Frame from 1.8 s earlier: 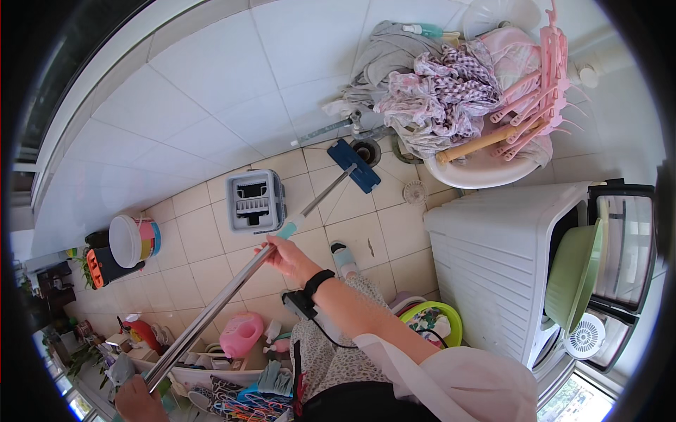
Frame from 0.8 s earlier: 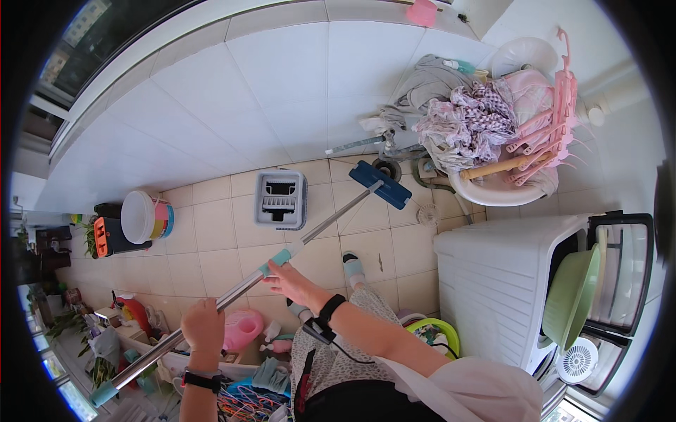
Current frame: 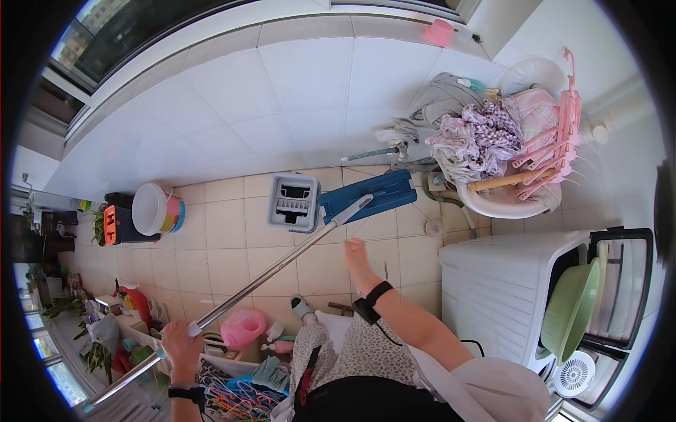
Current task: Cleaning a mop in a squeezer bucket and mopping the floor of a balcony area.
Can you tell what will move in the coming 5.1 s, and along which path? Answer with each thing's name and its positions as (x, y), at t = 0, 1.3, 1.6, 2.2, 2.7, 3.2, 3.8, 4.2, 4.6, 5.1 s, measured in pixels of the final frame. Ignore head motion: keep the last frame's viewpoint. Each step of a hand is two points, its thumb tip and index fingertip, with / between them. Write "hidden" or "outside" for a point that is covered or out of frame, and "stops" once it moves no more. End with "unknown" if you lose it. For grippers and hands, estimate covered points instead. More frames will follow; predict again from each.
flat mop with metal pole and blue head: (201, 324) (185, 369) (169, 348) (130, 305) (149, 330) (122, 273) (109, 219) (235, 173) (192, 128) (262, 185)
left hand: (196, 336)/(189, 327) (184, 387)/(173, 379) (167, 369)/(156, 357) (117, 326)/(107, 304) (94, 381)/(89, 397) (64, 297)/(64, 290) unknown
right hand: (342, 243)/(350, 240) (263, 258)/(256, 243) (233, 280)/(226, 259) (202, 264)/(205, 255) (217, 278)/(219, 269) (193, 249)/(198, 244) (211, 216)/(214, 205) (245, 203)/(254, 179) (195, 190)/(198, 142) (261, 203)/(264, 191)

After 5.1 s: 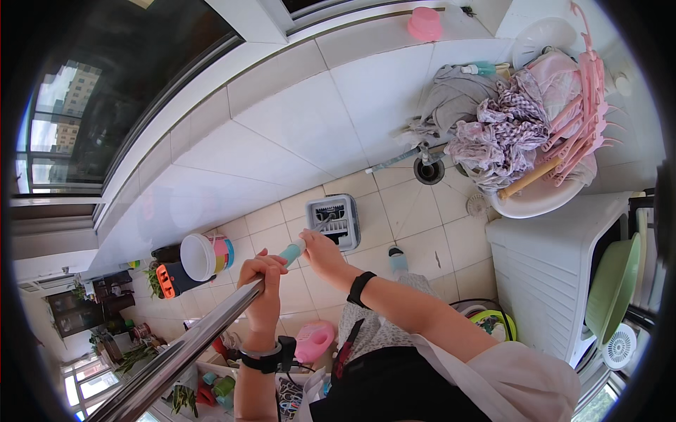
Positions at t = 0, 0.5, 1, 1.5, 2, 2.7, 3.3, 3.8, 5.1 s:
flat mop with metal pole and blue head: (297, 247) (229, 259) (252, 259) (282, 246) (179, 300) (191, 297) (283, 251) (244, 255) (257, 266)
left hand: (270, 263)/(267, 270) (125, 279)/(141, 295) (163, 296)/(172, 304) (235, 262)/(236, 269) (60, 340)/(83, 351) (64, 347)/(87, 354) (235, 270)/(236, 276) (155, 271)/(167, 285) (170, 295)/(181, 309)
right hand: (302, 251)/(302, 239) (244, 264)/(244, 252) (261, 264)/(259, 251) (286, 250)/(288, 242) (206, 299)/(208, 280) (211, 299)/(210, 282) (288, 252)/(289, 240) (253, 259)/(258, 248) (263, 265)/(262, 252)

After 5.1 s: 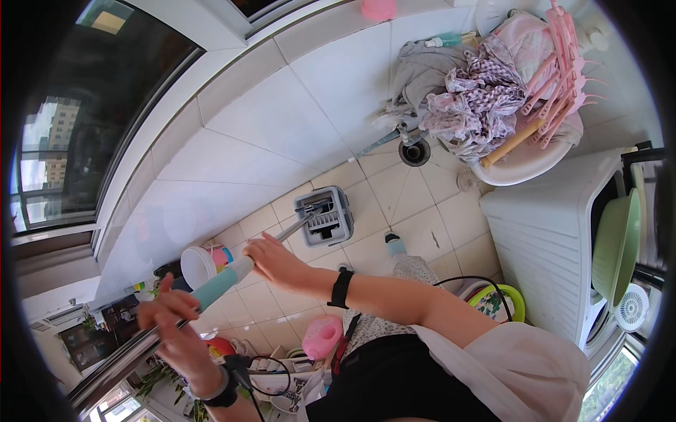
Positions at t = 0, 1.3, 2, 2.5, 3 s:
flat mop with metal pole and blue head: (241, 268) (202, 278) (149, 307) (266, 248) (176, 335)
left hand: (158, 306)/(170, 319) (105, 318)/(124, 332) unknown
right hand: (251, 267)/(248, 254) (221, 281)/(223, 270) (180, 308)/(182, 288) (277, 250)/(278, 230) (288, 248)/(288, 221)

